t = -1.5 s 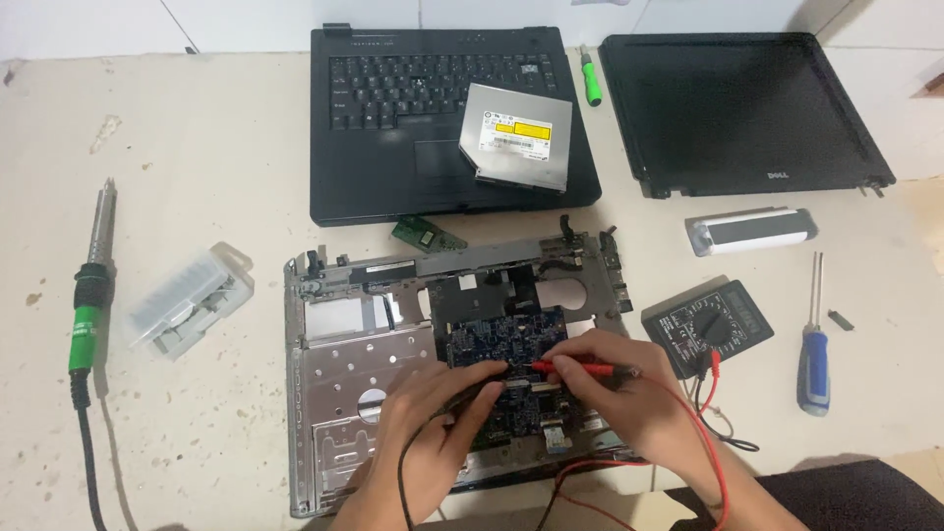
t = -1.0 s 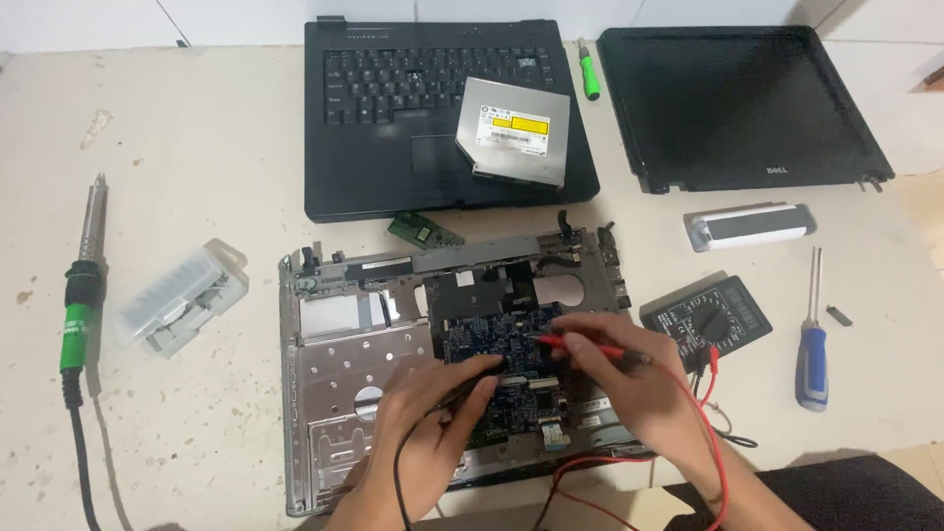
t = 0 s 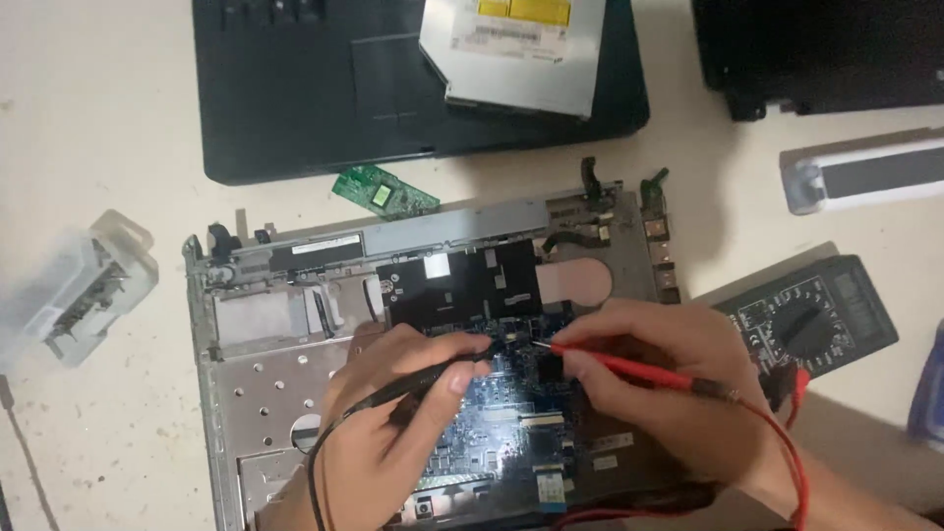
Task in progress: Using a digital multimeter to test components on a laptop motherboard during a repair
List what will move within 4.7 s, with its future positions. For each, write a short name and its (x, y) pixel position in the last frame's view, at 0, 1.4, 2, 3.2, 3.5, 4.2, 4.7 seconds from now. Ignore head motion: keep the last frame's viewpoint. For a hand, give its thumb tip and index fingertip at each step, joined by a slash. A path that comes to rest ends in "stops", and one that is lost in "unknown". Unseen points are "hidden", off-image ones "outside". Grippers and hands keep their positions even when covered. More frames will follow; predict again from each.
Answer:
red multimeter probe: (643, 372) (619, 362) (632, 360) (626, 374) (625, 372) (620, 355) (613, 346)
black multimeter probe: (423, 378) (435, 387) (433, 388) (429, 386) (360, 397) (308, 383) (313, 386)
blue laptop motherboard: (499, 403) (499, 403) (499, 403) (499, 403) (499, 403) (477, 405) (487, 397)
left hand: (463, 368)/(487, 352) (468, 376)/(483, 346) (469, 379)/(483, 348) (462, 377)/(478, 353) (406, 381)/(429, 355) (341, 371)/(371, 340) (343, 374)/(379, 351)
right hand: (566, 360)/(545, 345) (555, 345)/(536, 336) (568, 342)/(555, 331) (557, 354)/(542, 343) (556, 351)/(540, 341) (566, 354)/(566, 330) (526, 386)/(568, 318)

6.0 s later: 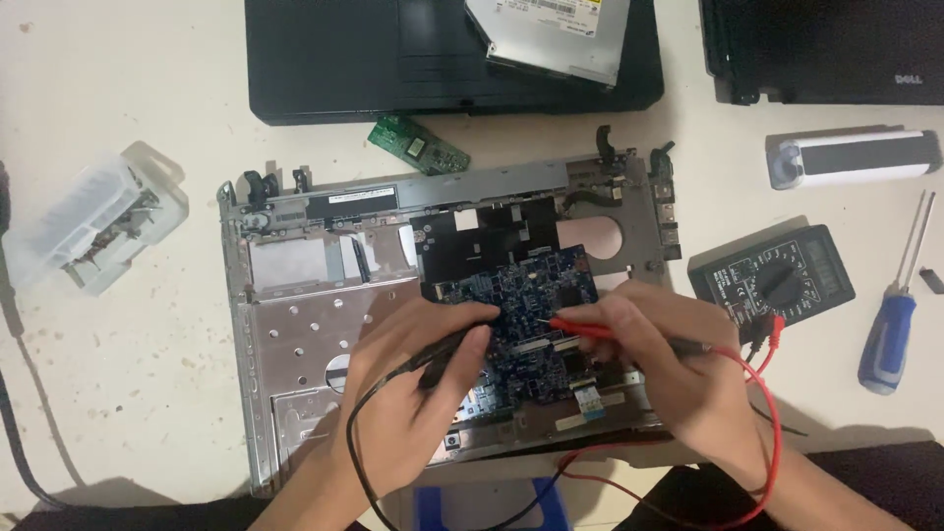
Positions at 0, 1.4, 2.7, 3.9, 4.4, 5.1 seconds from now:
red multimeter probe: (617, 335) (633, 349) (621, 329) stops
black multimeter probe: (447, 347) (453, 360) (456, 356) (460, 361) stops
left hand: (478, 331)/(497, 314) (489, 344)/(507, 323) (490, 341)/(505, 323) (493, 346)/(508, 329) stops
right hand: (619, 296)/(561, 317) (592, 341)/(567, 313) (581, 320)/(560, 316) (589, 319)/(567, 324) stops

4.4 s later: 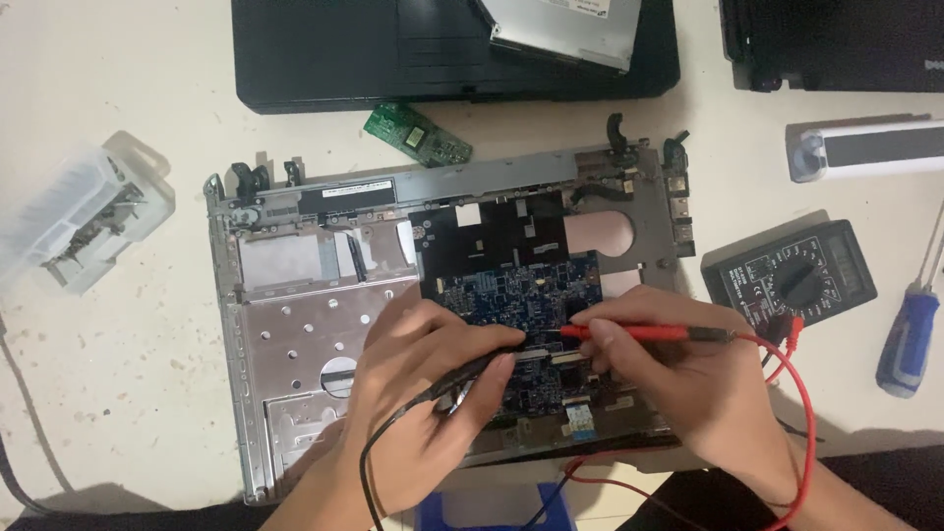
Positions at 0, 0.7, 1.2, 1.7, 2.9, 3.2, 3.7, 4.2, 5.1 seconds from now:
red multimeter probe: (643, 332) (641, 332) (640, 336) (641, 337) (634, 343) (626, 348) (624, 348) (622, 347) (589, 388)
black multimeter probe: (468, 372) (468, 372) (469, 374) (460, 371) (451, 362) (445, 362) (442, 360) (438, 353) (406, 342)
left hand: (502, 356)/(518, 335) (504, 352)/(520, 334) (507, 355)/(520, 339) (498, 353)/(513, 339) (489, 348)/(508, 337) (490, 347)/(505, 336) (485, 344)/(502, 335) (474, 338)/(494, 327) (443, 341)/(461, 352)
right hand: (602, 320)/(577, 325) (601, 325)/(576, 324) (598, 324)/(574, 332) (597, 327)/(572, 333) (587, 336)/(564, 336) (581, 340)/(557, 339) (578, 342)/(555, 336) (580, 342)/(554, 335) (542, 383)/(516, 362)

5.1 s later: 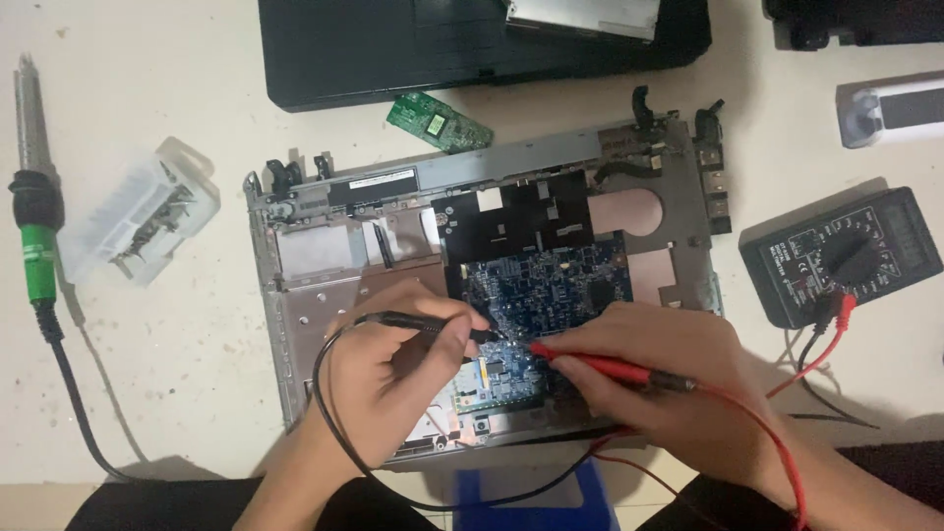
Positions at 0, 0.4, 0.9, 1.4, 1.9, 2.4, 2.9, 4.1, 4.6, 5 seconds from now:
black multimeter probe: (429, 324) (424, 322) (420, 327) (416, 325) (420, 330) (410, 339) (419, 337) (419, 329) (422, 326) (424, 321)
left hand: (464, 323)/(483, 334) (455, 323)/(464, 352) (453, 331)/(465, 337) (453, 332)/(460, 337) (456, 339)/(438, 366) (443, 354)/(441, 377) (457, 345)/(459, 355) (458, 333)/(468, 326) (459, 329)/(471, 325) (459, 323)/(471, 322)

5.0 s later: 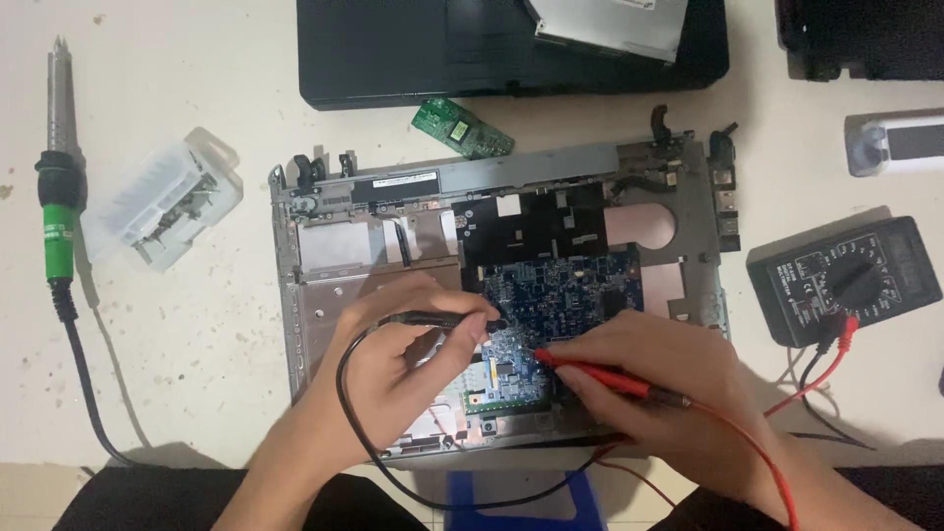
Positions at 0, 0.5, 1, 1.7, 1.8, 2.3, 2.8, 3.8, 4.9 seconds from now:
red multimeter probe: (609, 378) (666, 360) (683, 336) (704, 337) (703, 338) (698, 338) (709, 338) (754, 308) (714, 329)
black multimeter probe: (445, 320) (448, 325) (496, 355) (497, 363) (509, 380) (532, 407) (527, 401) (487, 383) (472, 337)
left hand: (480, 323)/(490, 323) (485, 325)/(500, 333) (537, 349)/(552, 336) (540, 355)/(555, 346) (551, 369)/(564, 356) (570, 393)/(584, 377) (569, 385)/(582, 378) (535, 367)/(550, 350) (516, 324)/(535, 320)
right hand: (566, 378)/(545, 349) (615, 345)/(596, 326) (639, 319)/(630, 340) (659, 316)/(659, 365) (658, 315)/(654, 362) (652, 317)/(648, 359) (664, 319)/(655, 363) (716, 279)/(682, 313) (669, 329)/(644, 317)

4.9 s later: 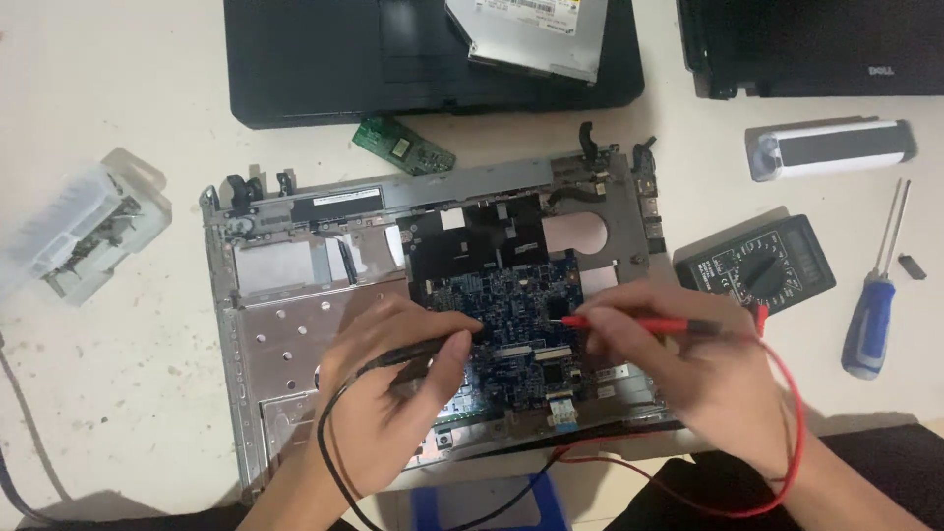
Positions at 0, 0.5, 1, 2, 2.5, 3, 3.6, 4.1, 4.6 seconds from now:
red multimeter probe: (645, 324) (616, 335) (614, 320) (602, 326) (608, 317) (606, 319) (620, 319) (594, 324) (582, 319)
black multimeter probe: (417, 350) (435, 356) (438, 353) (443, 350) (444, 347) (444, 349) (399, 348) (404, 337) (408, 335)
left hand: (460, 333)/(479, 328) (477, 342)/(490, 330) (481, 340)/(492, 329) (482, 337)/(495, 328) (482, 340)/(497, 330) (482, 341)/(495, 331) (445, 330)/(464, 325) (445, 320)/(462, 313) (451, 319)/(465, 312)
right hand: (605, 328)/(583, 318) (575, 328)/(549, 330) (583, 307)/(557, 327) (568, 319)/(551, 323) (581, 311)/(559, 330) (575, 312)/(552, 328) (588, 311)/(557, 328) (559, 320)/(536, 310) (548, 314)/(526, 306)

